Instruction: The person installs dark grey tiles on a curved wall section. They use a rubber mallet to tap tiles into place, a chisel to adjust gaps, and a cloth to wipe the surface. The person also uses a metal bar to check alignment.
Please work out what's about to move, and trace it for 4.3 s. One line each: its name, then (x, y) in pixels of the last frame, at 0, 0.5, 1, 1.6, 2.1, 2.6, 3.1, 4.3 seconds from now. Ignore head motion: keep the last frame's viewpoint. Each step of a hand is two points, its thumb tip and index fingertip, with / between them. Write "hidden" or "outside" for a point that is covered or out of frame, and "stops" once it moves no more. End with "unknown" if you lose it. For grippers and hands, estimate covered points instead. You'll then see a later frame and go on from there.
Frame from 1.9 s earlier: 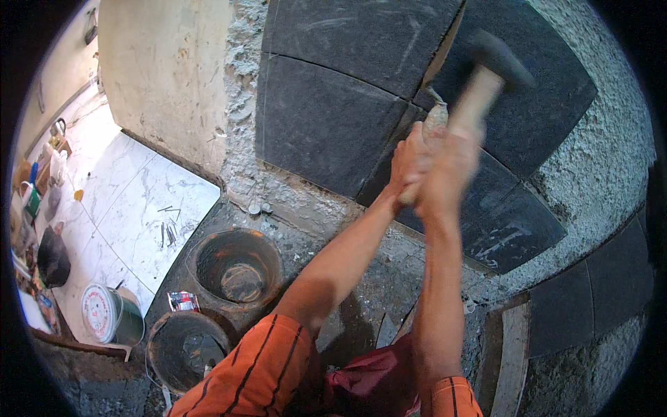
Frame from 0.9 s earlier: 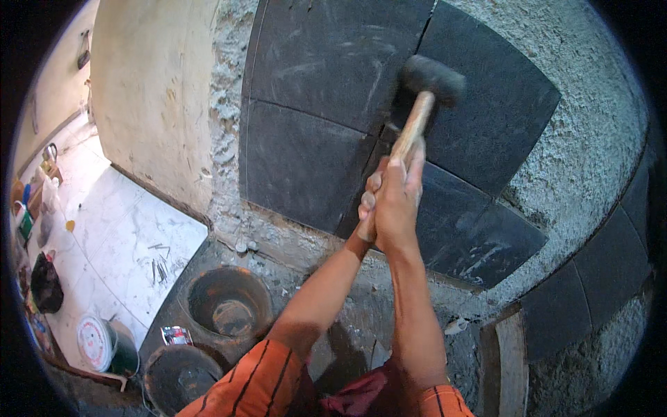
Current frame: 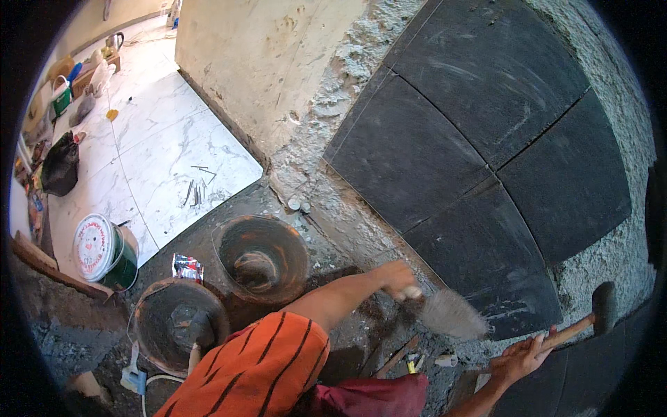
rubber mallet with wooden handle: (579, 326) (569, 316) (565, 308) (568, 288) (576, 287) (596, 231) (587, 250) (472, 308)
pointed trowel with wooden handle: (438, 308) (414, 303) (348, 320) stops
left hand: (400, 299)/(406, 288) (411, 303)/(415, 294) (563, 194)/(606, 168) (559, 182)/(602, 159) (547, 152)/(583, 120) (527, 139)/(570, 110) (528, 152)/(573, 121) (556, 130)/(576, 101)
right hand: (542, 336)/(549, 330) (531, 334)/(540, 324) (547, 325)/(549, 308) (549, 309)/(551, 291) (549, 308)/(552, 298) (566, 255)/(583, 249) (554, 270)/(571, 265) (461, 326)/(473, 317)

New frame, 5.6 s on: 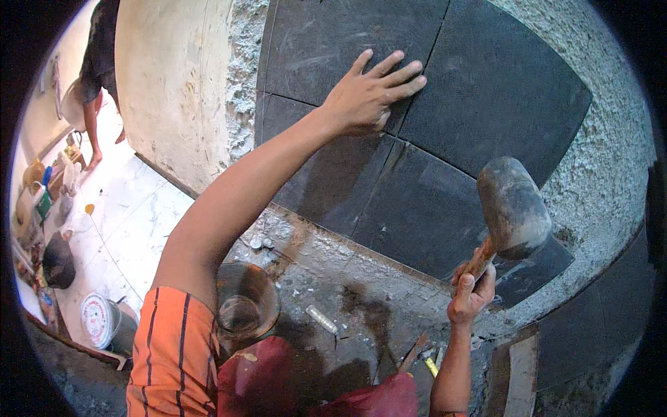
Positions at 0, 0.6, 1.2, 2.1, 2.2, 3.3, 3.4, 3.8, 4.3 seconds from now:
rubber mallet with wooden handle: (496, 238) (533, 245) (569, 183) (450, 104) (434, 102) (441, 167) (427, 213) (369, 311) (371, 322)
left hand: (384, 101)/(424, 84) (440, 120)/(468, 67) (520, 119)/(535, 66) (381, 123)/(312, 96) unknown
right hand: (467, 276)/(476, 253) (505, 279)/(505, 265) (544, 223)/(540, 215) (467, 164)/(476, 134) (457, 156)/(466, 128) (448, 216)/(453, 195) (428, 255)/(433, 241) (386, 334)/(393, 337) (388, 342)/(395, 350)

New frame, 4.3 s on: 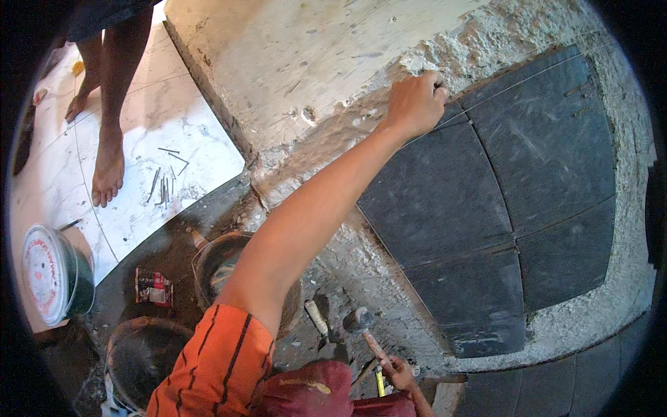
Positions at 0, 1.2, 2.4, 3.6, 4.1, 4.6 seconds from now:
rubber mallet with wooden handle: (368, 337) (405, 328) (434, 344) (299, 384) stops
left hand: (442, 93)/(439, 89) (464, 126)/(466, 95) (493, 199)/(512, 173) (380, 247)/(376, 253) (304, 313)/(308, 304) (298, 316)/(303, 312)
right hand: (382, 361)/(381, 367) (396, 364)/(392, 361) (416, 374)/(408, 359) outside/(295, 412) (335, 404)/(339, 402) outside

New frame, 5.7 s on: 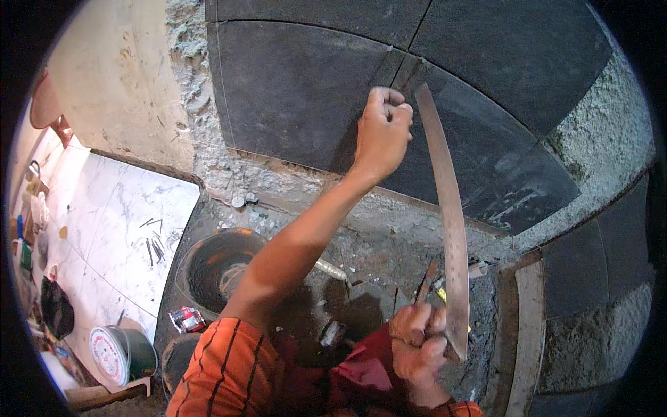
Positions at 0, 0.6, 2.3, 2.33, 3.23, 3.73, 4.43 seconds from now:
rubber mallet with wooden handle: (342, 340) (342, 340) (401, 206) (408, 188) (441, 142) (405, 114) (443, 144)
steel L-shaped square ruler: (451, 214) (417, 201) (363, 202) (361, 201) (393, 189) (403, 191) (406, 195)
left hand: (401, 102)/(401, 97) (400, 83)/(419, 95) (393, 115)/(396, 107) (392, 114)/(398, 106) (391, 95)/(401, 115) (400, 100)/(400, 124) (409, 109)/(404, 125)
right hand: (431, 338)/(429, 321) (380, 304)/(397, 288) (387, 256)/(388, 247) (392, 225)/(392, 217) (388, 144)/(381, 137) (398, 152)/(395, 142) (387, 156)/(386, 148)

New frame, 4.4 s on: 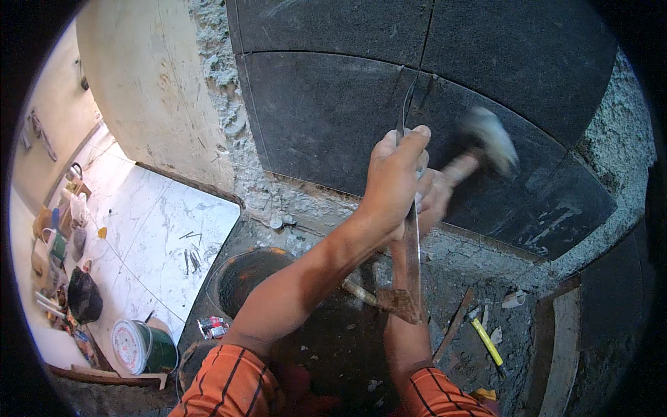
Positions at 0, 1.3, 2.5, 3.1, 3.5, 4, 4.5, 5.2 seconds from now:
rubber mallet with wooden handle: (467, 163) (534, 232) (526, 38) (451, 21) outside outside (190, 20) (162, 54)
steel L-shaped square ruler: (414, 214) (404, 328) stops
left hand: (421, 127)/(417, 143) (393, 130)/(410, 78) (351, 55)/(303, 34) (387, 50)/(304, 32) (395, 53)/(314, 30) (248, 60)/(242, 60) (250, 56)/(247, 54) (260, 63)/(247, 60)
right hand: (410, 177)/(412, 170) (509, 247)/(505, 235) (536, 88)/(540, 55) (483, 43)/(467, 10) outside outside outside (174, 48)/outside

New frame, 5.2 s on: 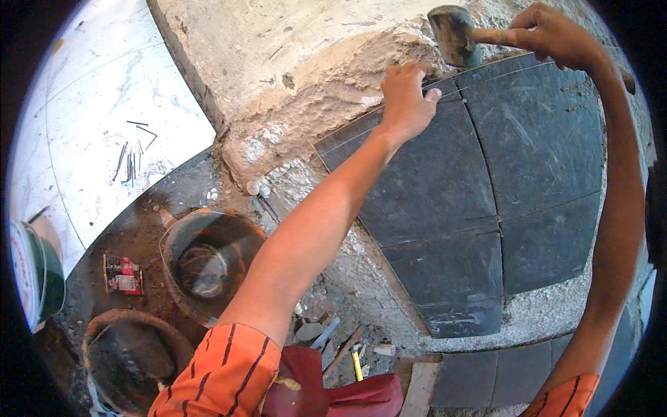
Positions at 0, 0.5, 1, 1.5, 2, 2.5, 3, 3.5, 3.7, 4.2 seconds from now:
rubber mallet with wooden handle: (492, 36) (495, 61) (630, 183) (562, 327) (518, 333) (456, 327) (358, 345) (386, 350) (470, 330) (477, 327)
left hand: (437, 93)/(432, 74) (437, 95)/(429, 75) (454, 103)/(444, 74) (578, 189)/(604, 156) (536, 174)/(560, 156) (551, 217)/(554, 202) (532, 260)/(556, 254) unknown
right hand: (483, 35)/(528, 54) (507, 67)/(538, 73) (625, 200)/(633, 190) (553, 316)/(554, 306) (507, 323)/(507, 312) (443, 333)/(432, 328) (357, 358)/(351, 349) (380, 366)/(373, 361) (459, 343)/(456, 327) (466, 338)/(466, 324)

